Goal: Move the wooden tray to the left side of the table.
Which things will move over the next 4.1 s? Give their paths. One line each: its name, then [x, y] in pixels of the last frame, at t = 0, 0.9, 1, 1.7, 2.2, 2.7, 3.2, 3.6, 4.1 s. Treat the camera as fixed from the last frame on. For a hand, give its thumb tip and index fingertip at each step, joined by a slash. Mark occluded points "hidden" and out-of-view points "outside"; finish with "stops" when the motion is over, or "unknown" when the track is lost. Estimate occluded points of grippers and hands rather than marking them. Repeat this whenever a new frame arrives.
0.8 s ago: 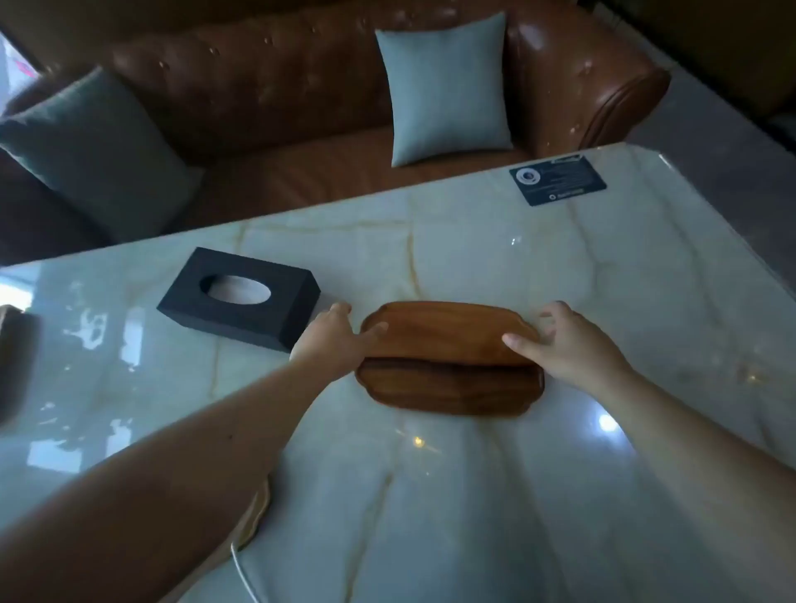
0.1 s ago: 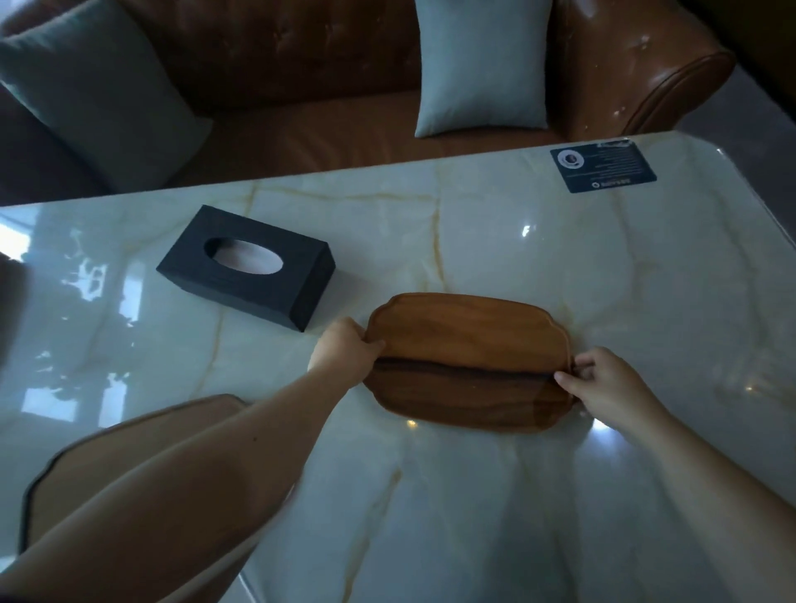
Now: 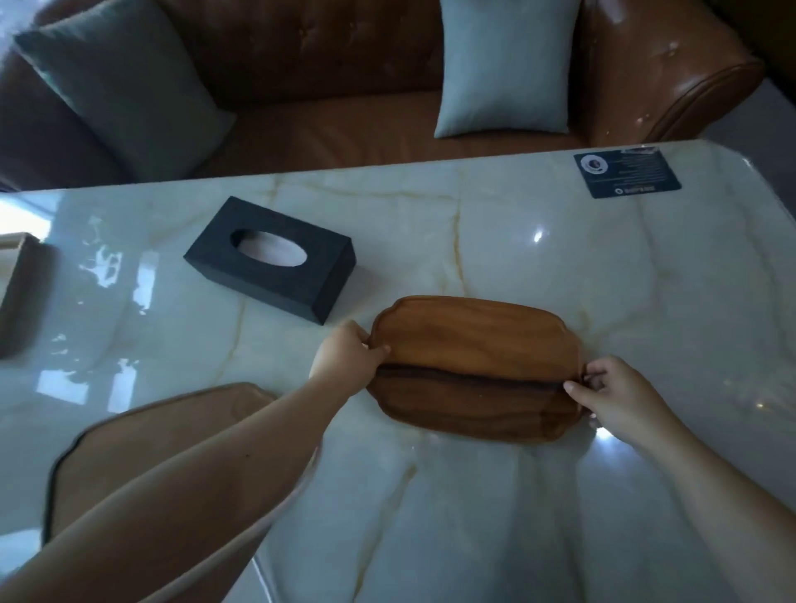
dark-striped oval wooden tray: [475, 369] [283, 409] [276, 414] [292, 417] [295, 419] [238, 403] [106, 438] [74, 462] [70, 457]
left hand: [387, 345]/[371, 347] [73, 473]/[42, 483] [53, 488]/[22, 501] [65, 498]/[36, 512] [71, 494]/[57, 510] outside outside outside outside
right hand: [564, 387]/[579, 383] [288, 421]/[303, 405] [267, 429]/[284, 411] [267, 436]/[281, 422] [265, 424]/[286, 426] [160, 433]/[187, 428] outside outside outside

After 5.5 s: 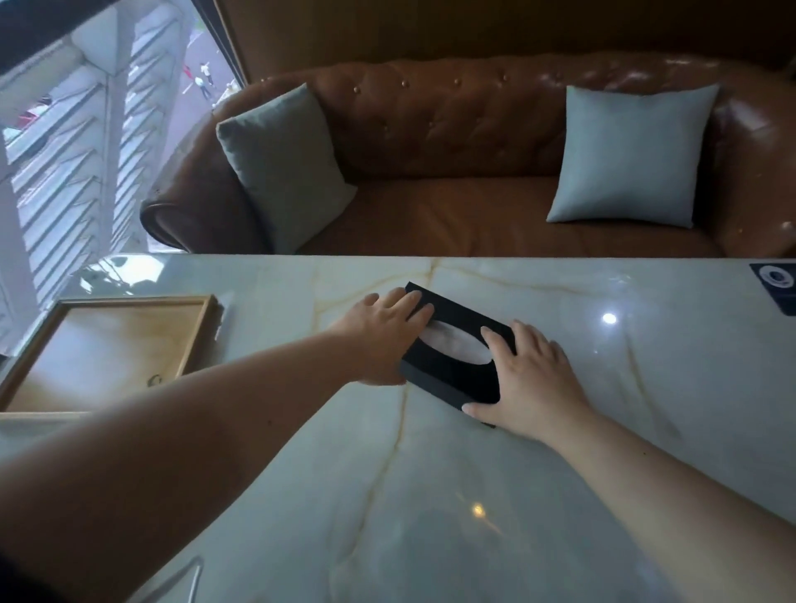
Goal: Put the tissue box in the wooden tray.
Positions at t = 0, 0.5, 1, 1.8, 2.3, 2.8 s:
black tissue box: [450, 351] [444, 356] [302, 380] [90, 354] [88, 353] [56, 358]
left hand: [414, 372]/[433, 297] [400, 377]/[455, 303] [248, 416]/[280, 320] [29, 402]/[66, 301] [45, 399]/[81, 306] [58, 396]/[43, 312]
right hand: [461, 406]/[488, 324] [467, 414]/[479, 327] [314, 435]/[309, 339] [104, 392]/[98, 313] [107, 388]/[100, 316] [90, 393]/[66, 309]

